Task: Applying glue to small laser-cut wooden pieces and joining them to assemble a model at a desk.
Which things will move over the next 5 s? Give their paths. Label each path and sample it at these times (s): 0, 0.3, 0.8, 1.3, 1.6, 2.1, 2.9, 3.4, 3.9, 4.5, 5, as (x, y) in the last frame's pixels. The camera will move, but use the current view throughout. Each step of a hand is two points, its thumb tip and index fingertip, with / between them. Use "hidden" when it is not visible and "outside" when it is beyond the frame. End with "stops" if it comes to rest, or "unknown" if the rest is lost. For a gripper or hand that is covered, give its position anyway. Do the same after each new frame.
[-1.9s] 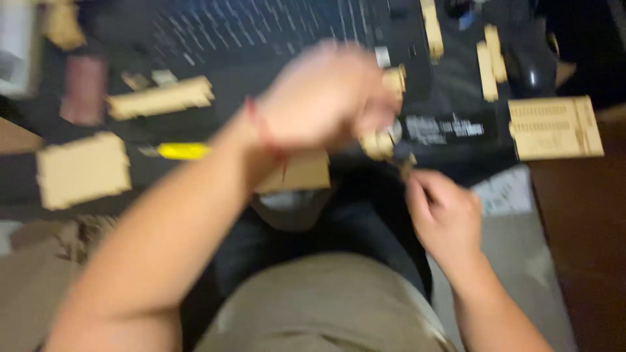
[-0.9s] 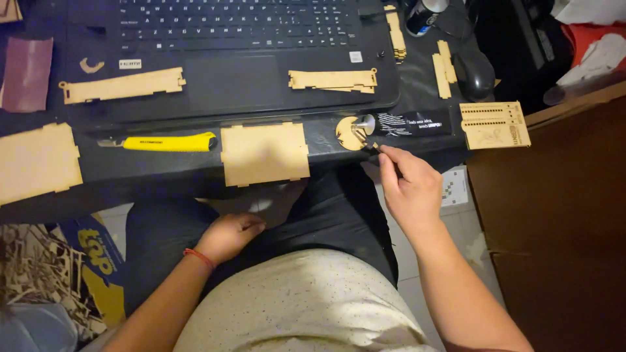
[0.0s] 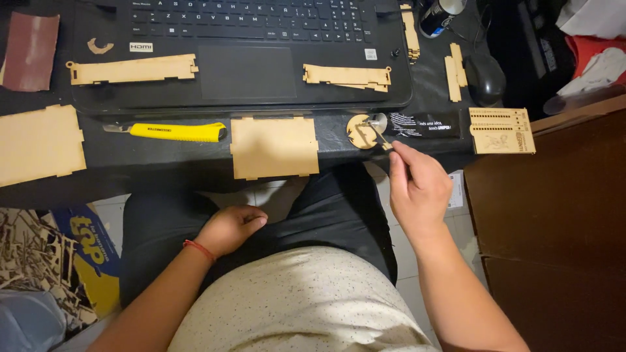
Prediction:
small T-shaped wooden stick: (383, 141) (392, 145) (382, 145) (376, 140) (373, 139) (377, 149) (441, 131) (401, 148) (403, 156) (422, 163) (407, 184)
long notched wooden strip with eyelet: (132, 69) (132, 69) (132, 69) (132, 69) (132, 69) (132, 69) (132, 69) (132, 69) (149, 69) (135, 78) (206, 205)
left hand: (265, 219)/(267, 216) (264, 220)/(267, 217) (266, 219)/(267, 217) (265, 219)/(268, 216) (266, 219)/(268, 216) (278, 228)/(282, 225) (358, 250)/(366, 243) (123, 115)/(128, 116) (133, 79)/(126, 76) (129, 77)/(136, 87) (200, 203)/(179, 221)
right hand: (396, 154)/(393, 144) (406, 159)/(401, 149) (391, 155)/(388, 148) (385, 150)/(383, 143) (380, 149)/(378, 142) (388, 158)/(379, 158) (451, 144)/(439, 149) (416, 150)/(416, 140) (415, 160)/(414, 149) (430, 173)/(433, 164) (419, 192)/(422, 180)

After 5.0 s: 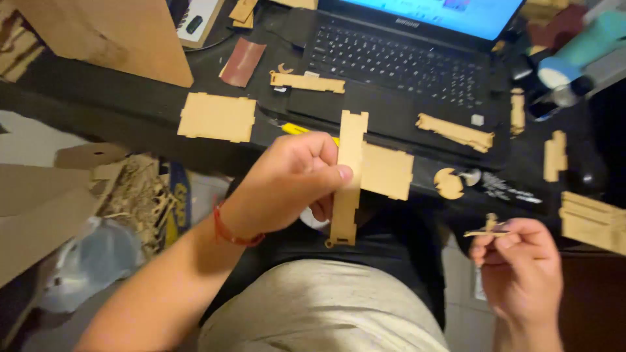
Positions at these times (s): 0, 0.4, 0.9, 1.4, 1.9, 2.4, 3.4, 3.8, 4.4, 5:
small T-shaped wooden stick: (489, 230) (499, 233) (478, 207) (468, 212) (486, 202) (489, 207) (582, 149) outside (545, 184) (477, 226)
long notched wooden strip with eyelet: (349, 177) (395, 195) (403, 218) (403, 218) (400, 226) (402, 230) (395, 227) (381, 232) (393, 216) (397, 217)
left hand: (349, 173)/(329, 181) (392, 193)/(381, 207) (396, 216)/(372, 235) (398, 217)/(383, 232) (398, 219)/(376, 240) (403, 222)/(387, 243) (395, 217)/(382, 238) (384, 224)/(372, 245) (405, 213)/(374, 231) (406, 214)/(373, 227)
right hand: (500, 239)/(505, 231) (511, 243)/(533, 237) (502, 219)/(502, 208) (492, 220)/(491, 210) (509, 213)/(500, 211) (519, 218)/(510, 217) (582, 163)/(585, 169) outside (578, 184)/(577, 179) (501, 228)/(492, 219)

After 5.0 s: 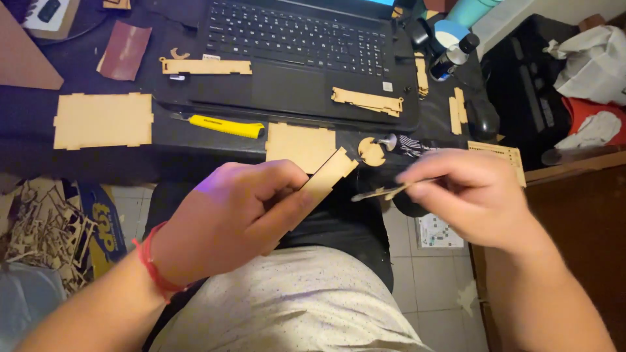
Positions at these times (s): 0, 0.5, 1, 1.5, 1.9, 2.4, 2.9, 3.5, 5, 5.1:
small T-shaped wooden stick: (391, 191) (445, 172) (378, 170) (383, 172) (385, 179) (383, 183) (392, 181) (393, 179) (385, 190) (383, 193)
long notched wooden strip with eyelet: (310, 198) (299, 186) (324, 186) (324, 186) (326, 188) (328, 189) (329, 186) (330, 188) (341, 178) (340, 178)
left hand: (318, 194)/(290, 213) (298, 178)/(271, 203) (323, 176)/(308, 203) (319, 178)/(300, 205) (318, 178)/(310, 207) (324, 177)/(320, 204) (323, 177)/(308, 206) (323, 178)/(298, 208) (330, 168)/(322, 201) (328, 167)/(322, 198)
right hand: (411, 188)/(403, 181) (463, 163)/(462, 157) (408, 177)/(398, 177) (401, 187)/(399, 186) (397, 190)/(394, 194) (397, 194)/(392, 198) (408, 197)/(409, 198) (411, 190)/(408, 196) (403, 201)/(399, 206) (399, 206)/(396, 210)

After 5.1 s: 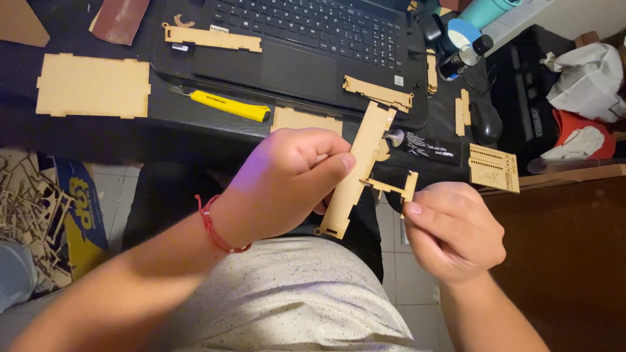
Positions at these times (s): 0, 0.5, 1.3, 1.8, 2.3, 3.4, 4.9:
small T-shaped wooden stick: (397, 189) (399, 183) (386, 205) (393, 206) (393, 194) (384, 212) (378, 230)
right hand: (411, 204)/(410, 207) (413, 199)/(414, 200) (404, 216)/(402, 220) (408, 204)/(412, 198) (412, 205)/(413, 208) (402, 226)/(404, 226) (390, 251)/(388, 246)

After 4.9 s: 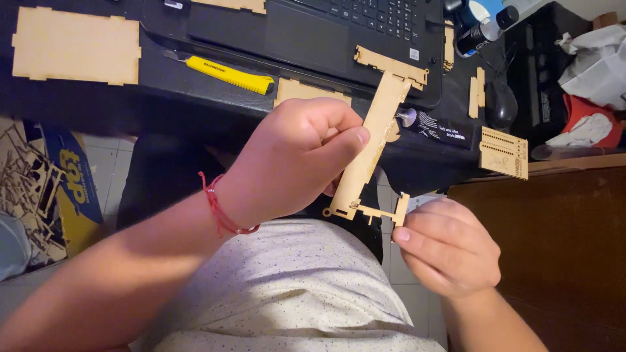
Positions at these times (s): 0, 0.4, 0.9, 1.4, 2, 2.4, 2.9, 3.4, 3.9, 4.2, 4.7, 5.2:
small T-shaped wooden stick: (389, 215) (396, 212) (395, 220) (387, 217) (395, 212) (397, 214) (397, 212) (389, 220) (382, 215) (389, 212) (403, 214) (389, 200)
left hand: (360, 132)/(351, 162) (363, 133)/(354, 163) (364, 132)/(357, 160) (362, 130)/(356, 155) (365, 132)/(357, 158) (366, 132)/(359, 159) (363, 129)/(356, 157) (360, 123)/(355, 146) (360, 125)/(340, 154) (361, 127)/(342, 156) (360, 128)/(347, 160) (360, 131)/(355, 160)
right hand: (401, 237)/(399, 232) (411, 232)/(409, 230) (413, 239)/(411, 238) (405, 234)/(399, 233) (410, 228)/(413, 229) (415, 230)/(416, 230) (421, 228)/(420, 223) (399, 235)/(400, 221) (401, 227)/(401, 226) (410, 225)/(412, 222) (429, 217)/(429, 204) (403, 210)/(406, 202)

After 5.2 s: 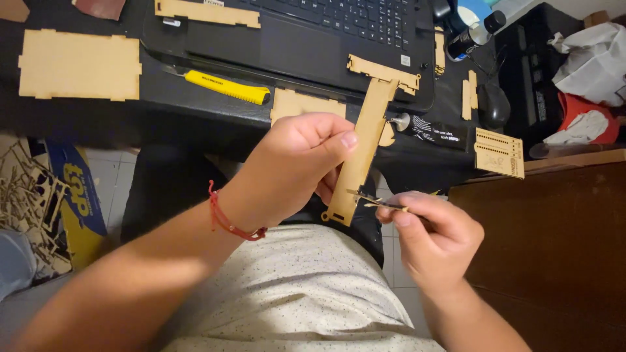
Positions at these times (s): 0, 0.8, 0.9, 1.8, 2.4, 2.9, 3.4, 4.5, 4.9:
small T-shaped wooden stick: (384, 203) (399, 204) (391, 201) (389, 214) (415, 206) (379, 215) (397, 218) (367, 225) (433, 181)
long notched wooden strip with eyelet: (361, 153) (368, 153) (368, 157) (370, 168) (363, 157) (366, 161) (375, 160) (333, 164) (313, 172)
left hand: (353, 138)/(349, 165) (354, 144)/(346, 172) (357, 145)/(355, 171) (363, 153)/(369, 174) (353, 148)/(339, 178) (356, 150)/(362, 170) (364, 153)/(332, 180) (323, 165)/(326, 163) (303, 157)/(304, 148)
right hand: (398, 213)/(401, 205) (421, 210)/(416, 195) (411, 214)/(411, 205) (406, 225)/(407, 215) (439, 223)/(443, 204) (400, 218)/(398, 206) (417, 210)/(405, 202) (398, 247)/(376, 236) (447, 239)/(417, 212)

